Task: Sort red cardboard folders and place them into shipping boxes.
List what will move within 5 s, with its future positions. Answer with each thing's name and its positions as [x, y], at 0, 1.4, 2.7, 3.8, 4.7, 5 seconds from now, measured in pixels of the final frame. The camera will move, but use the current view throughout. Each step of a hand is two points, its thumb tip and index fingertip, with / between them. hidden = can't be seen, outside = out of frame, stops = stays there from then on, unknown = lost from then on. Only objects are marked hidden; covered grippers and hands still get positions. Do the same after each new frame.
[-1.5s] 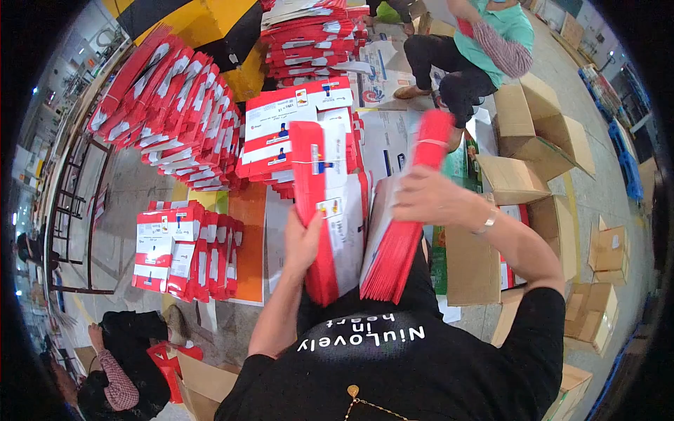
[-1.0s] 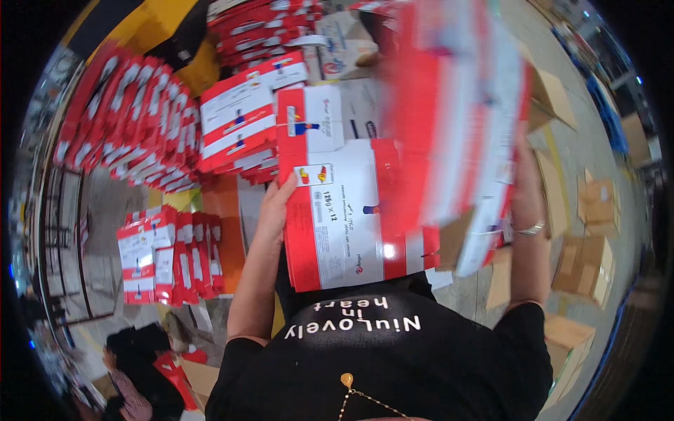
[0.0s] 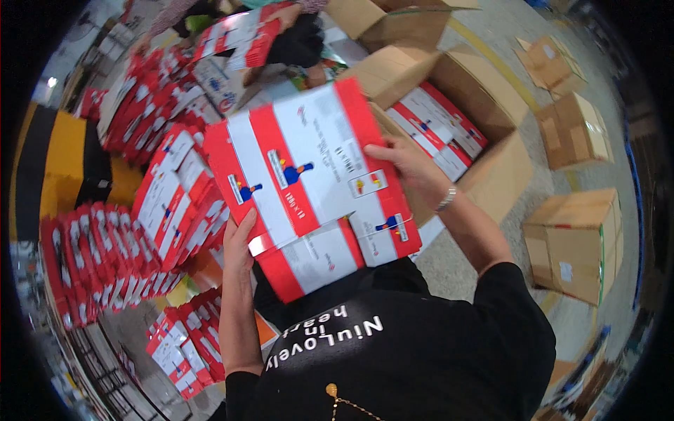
bundle of red and white cardboard folders: [326, 253] [353, 265] [441, 162] hidden hidden hidden
bundle of red and white cardboard folders: [297, 166] [296, 202] [449, 124] [441, 130] stops
bundle of red and white cardboard folders: [168, 195] [168, 195] [168, 195] [168, 195] [174, 192] [178, 174]
bundle of red and white cardboard folders: hidden hidden hidden hidden [190, 233] [195, 218]
left hand: [251, 211]/[247, 197] [243, 235]/[230, 214] [244, 243]/[238, 226] [231, 261]/[218, 248] [178, 246]/[191, 226] [184, 250]/[202, 225]
right hand: [365, 146]/[359, 146] [349, 176]/[345, 176] [475, 134]/[471, 132] [443, 141]/[445, 136] [192, 166]/[202, 157] [174, 152]/[179, 140]

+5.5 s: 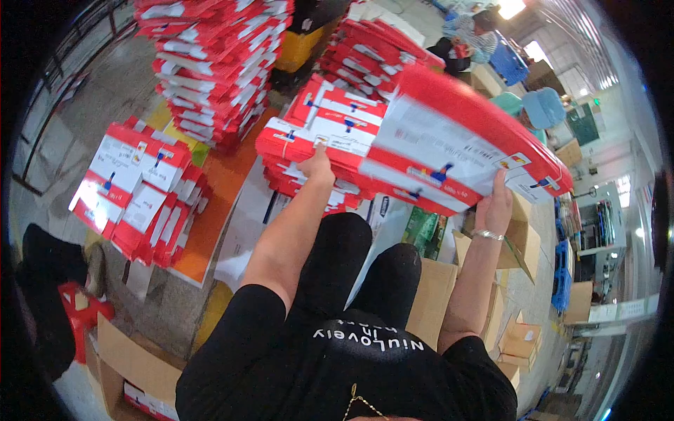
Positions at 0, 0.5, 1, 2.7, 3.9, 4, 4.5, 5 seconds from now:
bundle of red and white cardboard folders: [458, 147] [449, 214] [418, 260] [429, 278] stops
bundle of red and white cardboard folders: [321, 132] [391, 136] [390, 221] [397, 263] [392, 260] [391, 258] stops
left hand: [315, 143]/[299, 164] [372, 166]/[361, 134] [356, 249]/[361, 205] [399, 266]/[397, 234] [377, 258]/[381, 242] [386, 268]/[376, 249] [371, 261]/[377, 247] [387, 276]/[371, 257]
right hand: [500, 169]/[493, 160] [447, 236]/[458, 213] [392, 263]/[409, 237] [413, 258]/[443, 232] [404, 256]/[426, 231] [402, 254]/[424, 230] [398, 254]/[419, 229] [396, 253]/[416, 230]

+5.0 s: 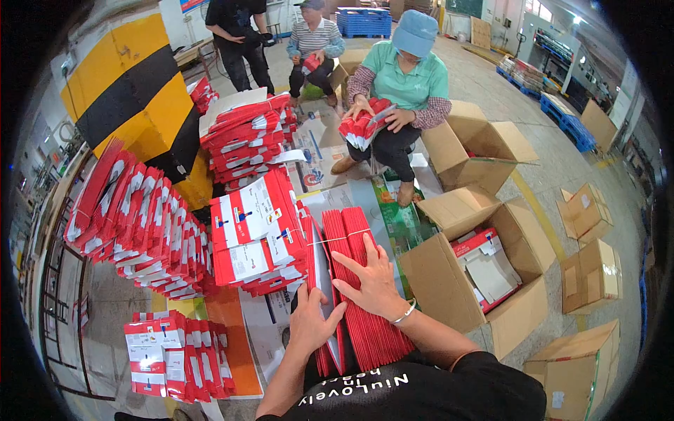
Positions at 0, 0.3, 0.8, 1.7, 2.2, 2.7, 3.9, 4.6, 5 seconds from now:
bundle of red and white cardboard folders: [333, 289] [329, 288] [328, 288] [327, 288] [327, 292] [325, 297] [317, 287] stops
left hand: [344, 307]/[321, 302] [338, 306]/[320, 301] [331, 308]/[318, 301] [325, 309]/[311, 284] [316, 312]/[318, 300] [319, 308]/[319, 299] [315, 313]/[318, 297] [334, 309]/[317, 306] [332, 308]/[316, 304]
right hand: [338, 284]/[336, 254] [333, 284]/[331, 255] [336, 284]/[333, 254] [335, 285]/[332, 254] [334, 289]/[331, 258] [334, 286]/[332, 255] [327, 286]/[321, 257] stops

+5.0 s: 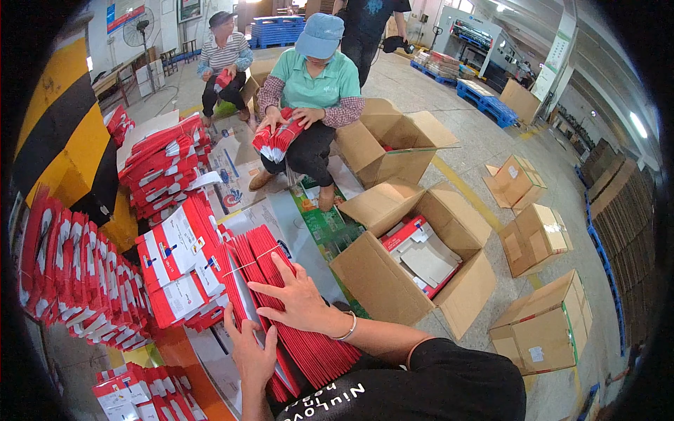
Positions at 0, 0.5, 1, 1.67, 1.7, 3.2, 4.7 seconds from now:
bundle of red and white cardboard folders: [255, 314] [254, 312] [251, 312] [266, 322] [263, 323] [251, 322] [248, 318]
left hand: [274, 331]/[257, 331] [271, 332]/[257, 331] [267, 334]/[255, 331] [270, 333]/[262, 332] [273, 333]/[262, 335] [257, 339]/[258, 323] [265, 329]/[255, 321]

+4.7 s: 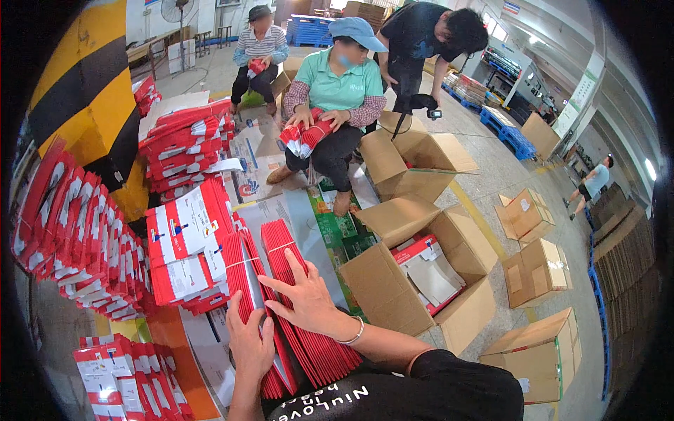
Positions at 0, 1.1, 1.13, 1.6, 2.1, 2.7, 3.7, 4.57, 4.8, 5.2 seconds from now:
bundle of red and white cardboard folders: [305, 300] [306, 305] [307, 305] [304, 305] [301, 305] [301, 306] [293, 307] stops
bundle of red and white cardboard folders: [256, 310] [250, 324] [251, 324] [259, 319] [258, 320] [252, 321] [249, 322] stops
left hand: [271, 323]/[262, 314] [273, 328]/[252, 323] [274, 328]/[254, 323] [275, 326]/[261, 316] [270, 329]/[269, 318] [273, 327]/[261, 314] [289, 327]/[265, 315] [284, 328]/[268, 315] [288, 329]/[268, 315] [291, 327]/[271, 318]
right hand: [270, 304]/[262, 276] [280, 312]/[275, 285] [280, 312]/[275, 285] [282, 311]/[270, 277] [283, 308]/[277, 263] [285, 305]/[278, 264] [276, 309]/[270, 270] [279, 297]/[268, 271] [283, 293]/[273, 265] [281, 293]/[276, 264]

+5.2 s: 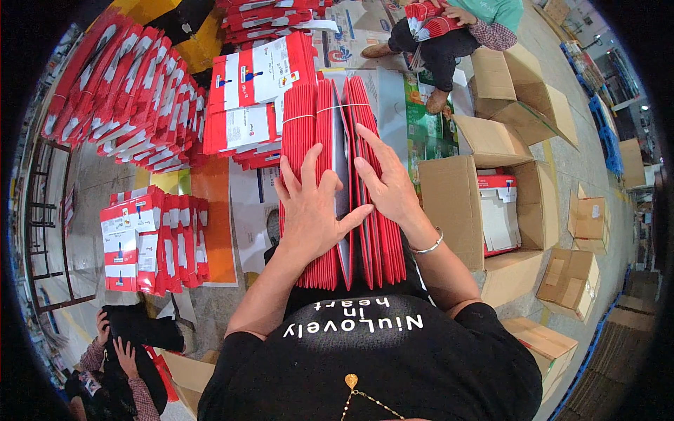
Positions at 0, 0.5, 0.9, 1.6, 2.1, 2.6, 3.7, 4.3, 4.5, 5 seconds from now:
bundle of red and white cardboard folders: [358, 183] [353, 183] [355, 182] [345, 178] [353, 179] [326, 180] [354, 156] [343, 132] [344, 128] [339, 118]
bundle of red and white cardboard folders: [300, 185] [299, 185] [300, 184] [300, 182] [302, 179] [290, 184] [318, 165] [311, 153] [312, 149] [312, 147]
left hand: [353, 206]/[333, 188] [344, 206]/[331, 183] [350, 207]/[332, 183] [333, 200]/[340, 180] [340, 205]/[333, 185] [325, 209]/[329, 189] [353, 192]/[356, 174] [364, 193]/[366, 169] [362, 190]/[363, 167] [370, 189]/[363, 167]
right hand: [357, 162]/[362, 127] [356, 162]/[354, 128] [359, 161]/[355, 128] [359, 157]/[356, 122] [361, 163]/[362, 114] [478, 280]/[535, 205] unknown

